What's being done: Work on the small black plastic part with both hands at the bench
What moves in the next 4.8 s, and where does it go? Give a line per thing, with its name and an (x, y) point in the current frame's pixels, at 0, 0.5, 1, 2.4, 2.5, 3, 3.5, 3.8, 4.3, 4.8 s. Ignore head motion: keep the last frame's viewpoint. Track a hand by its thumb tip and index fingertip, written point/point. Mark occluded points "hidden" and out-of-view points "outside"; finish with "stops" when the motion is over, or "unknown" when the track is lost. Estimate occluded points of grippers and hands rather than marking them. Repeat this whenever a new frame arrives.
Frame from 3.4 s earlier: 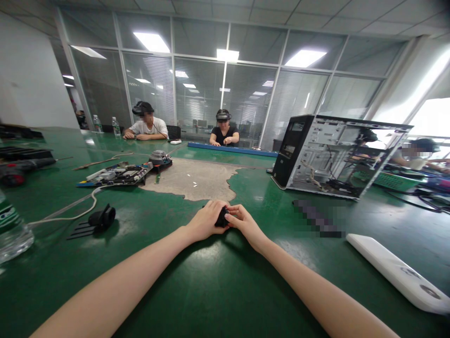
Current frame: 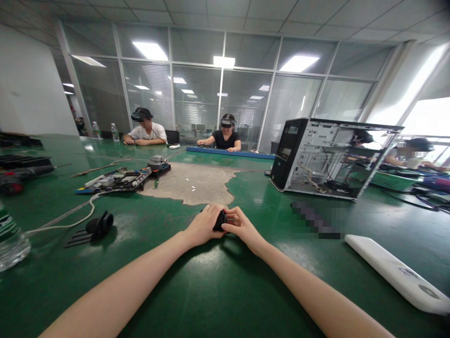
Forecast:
left hand: (224, 232)/(227, 213) (224, 231)/(227, 213) (225, 231)/(227, 213) (223, 231)/(228, 214) (225, 230)/(228, 213) (223, 228)/(229, 210) (217, 233)/(230, 212) (219, 241)/(230, 216) (224, 232)/(229, 212) (226, 227)/(229, 207)
right hand: (224, 225)/(227, 216) (223, 223)/(226, 217) (224, 221)/(225, 216) (224, 226)/(228, 217) (227, 221)/(229, 216) (226, 221)/(227, 213) (229, 227)/(226, 211) (228, 234)/(224, 214) (226, 219)/(226, 213) (227, 210)/(228, 209)

